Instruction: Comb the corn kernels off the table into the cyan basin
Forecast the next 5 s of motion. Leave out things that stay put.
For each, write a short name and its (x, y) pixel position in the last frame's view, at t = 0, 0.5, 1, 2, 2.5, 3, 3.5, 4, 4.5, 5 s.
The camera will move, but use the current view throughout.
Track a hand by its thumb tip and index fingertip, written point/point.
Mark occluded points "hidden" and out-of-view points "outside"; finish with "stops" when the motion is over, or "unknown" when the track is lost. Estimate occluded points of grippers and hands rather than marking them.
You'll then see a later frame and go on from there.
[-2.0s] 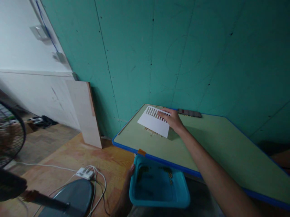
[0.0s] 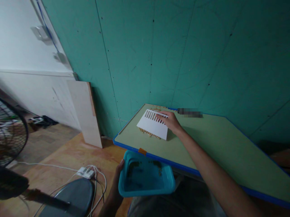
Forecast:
white slotted plastic comb: (153, 124) (152, 125) (153, 122) (150, 125) (149, 126) (150, 123) (148, 121) (144, 123) (143, 124) (141, 127)
cyan plastic basin: (146, 176) (146, 176) (146, 176) (145, 176) (146, 176) (145, 176) (143, 175) (139, 171) (134, 170) (128, 167)
pile of corn kernels: (150, 134) (149, 135) (149, 133) (148, 136) (146, 136) (146, 136) (146, 136) (147, 137) (148, 138) (137, 136)
right hand: (156, 115)/(155, 114) (154, 116)/(154, 114) (156, 113)/(155, 112) (153, 116)/(153, 114) (152, 116)/(151, 115) (153, 113)/(152, 113) (152, 112)/(152, 112) (150, 114)/(149, 113) (149, 115)/(147, 115) (145, 117)/(145, 117)

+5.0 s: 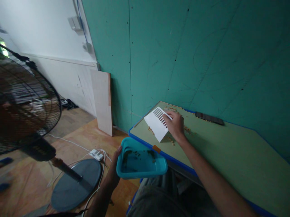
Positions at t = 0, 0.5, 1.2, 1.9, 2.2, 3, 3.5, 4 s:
white slotted plastic comb: (158, 124) (156, 126) (149, 131) (162, 121) (166, 121) (165, 124) (162, 125) (160, 126)
cyan plastic basin: (140, 160) (141, 160) (145, 162) (147, 164) (151, 167) (156, 171) (157, 172) (155, 169)
pile of corn kernels: (152, 132) (150, 132) (164, 136) (164, 136) (164, 136) (166, 138) (163, 139) (160, 144)
left hand: (124, 157)/(121, 150) (123, 147)/(127, 144) (125, 146)/(135, 145) (128, 147)/(138, 147) (133, 148)/(142, 149) (138, 150)/(146, 149) (138, 150)/(146, 149) (136, 150)/(140, 149)
right hand: (164, 115)/(163, 114) (163, 117)/(162, 117) (155, 121)/(155, 121) (169, 110)/(168, 110) (173, 111)/(172, 110) (171, 114)/(169, 113) (167, 115)/(166, 113) (166, 115)/(164, 114)

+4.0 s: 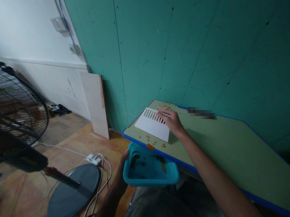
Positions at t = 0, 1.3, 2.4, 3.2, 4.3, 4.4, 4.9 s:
white slotted plastic comb: (153, 124) (146, 130) (157, 121) (154, 125) (151, 129) (151, 130) (151, 133)
cyan plastic basin: (150, 167) (149, 166) (152, 168) (151, 167) (153, 169) stops
pile of corn kernels: (154, 142) (154, 142) (154, 142) (158, 138) (165, 112) stops
left hand: (130, 150)/(134, 149) (129, 150)/(137, 148) (132, 151)/(138, 148) (130, 152)/(134, 146) (132, 151)/(140, 149) (133, 151)/(141, 149) (133, 151)/(142, 150)
right hand: (157, 113)/(156, 112) (149, 119)/(148, 118) (161, 111)/(160, 110) (158, 114)/(157, 113) (153, 117)/(153, 118) (154, 118)/(153, 118) (155, 121)/(154, 121)

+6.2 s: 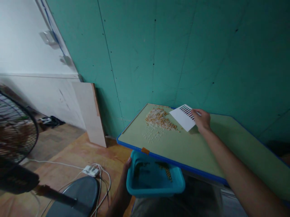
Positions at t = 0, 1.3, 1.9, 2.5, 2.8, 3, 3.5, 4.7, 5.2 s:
white slotted plastic comb: (184, 117) (169, 127) (175, 127) (176, 128) (176, 130) (176, 131) (171, 136) (158, 128) (160, 126)
pile of corn kernels: (159, 119) (159, 119) (159, 119) (159, 119) (159, 119) (159, 119) (159, 119) (159, 119) (157, 114)
left hand: (131, 162)/(134, 157) (132, 158)/(140, 155) (133, 158)/(141, 155) (133, 158)/(142, 155) (133, 158)/(141, 154) (133, 158)/(142, 155) (133, 158)/(142, 156) (132, 158)/(139, 155) (131, 159)/(139, 157)
right hand: (191, 110)/(192, 110) (171, 116)/(170, 116) (175, 116)/(174, 116) (175, 118)/(174, 118) (174, 119)/(174, 119) (174, 119)/(173, 119) (168, 122)/(167, 123) (164, 116)/(163, 116) (162, 116)/(161, 114)

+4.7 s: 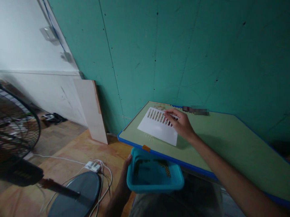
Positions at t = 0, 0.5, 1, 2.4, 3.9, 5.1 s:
white slotted plastic comb: (159, 125) (160, 123) (170, 114) (179, 118) (176, 116) (186, 110)
pile of corn kernels: (159, 111) (156, 111) (155, 118) (160, 117) stops
right hand: (165, 114)/(164, 113) (163, 113)/(162, 112) (175, 108)/(174, 105) (186, 110)/(186, 111) (184, 107)/(182, 108) (194, 106)/(193, 105)

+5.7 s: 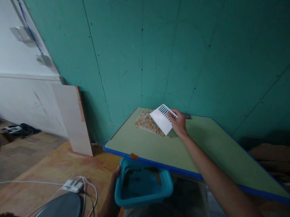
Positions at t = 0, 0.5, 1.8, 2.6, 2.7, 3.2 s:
white slotted plastic comb: (163, 119) (165, 117) (161, 119) (158, 122) stops
left hand: (124, 166)/(131, 165) (125, 168)/(123, 166) (123, 166)/(127, 164) stops
right hand: (168, 112)/(169, 110) (170, 112)/(171, 109) (165, 112)/(165, 111) (161, 114)/(161, 113) stops

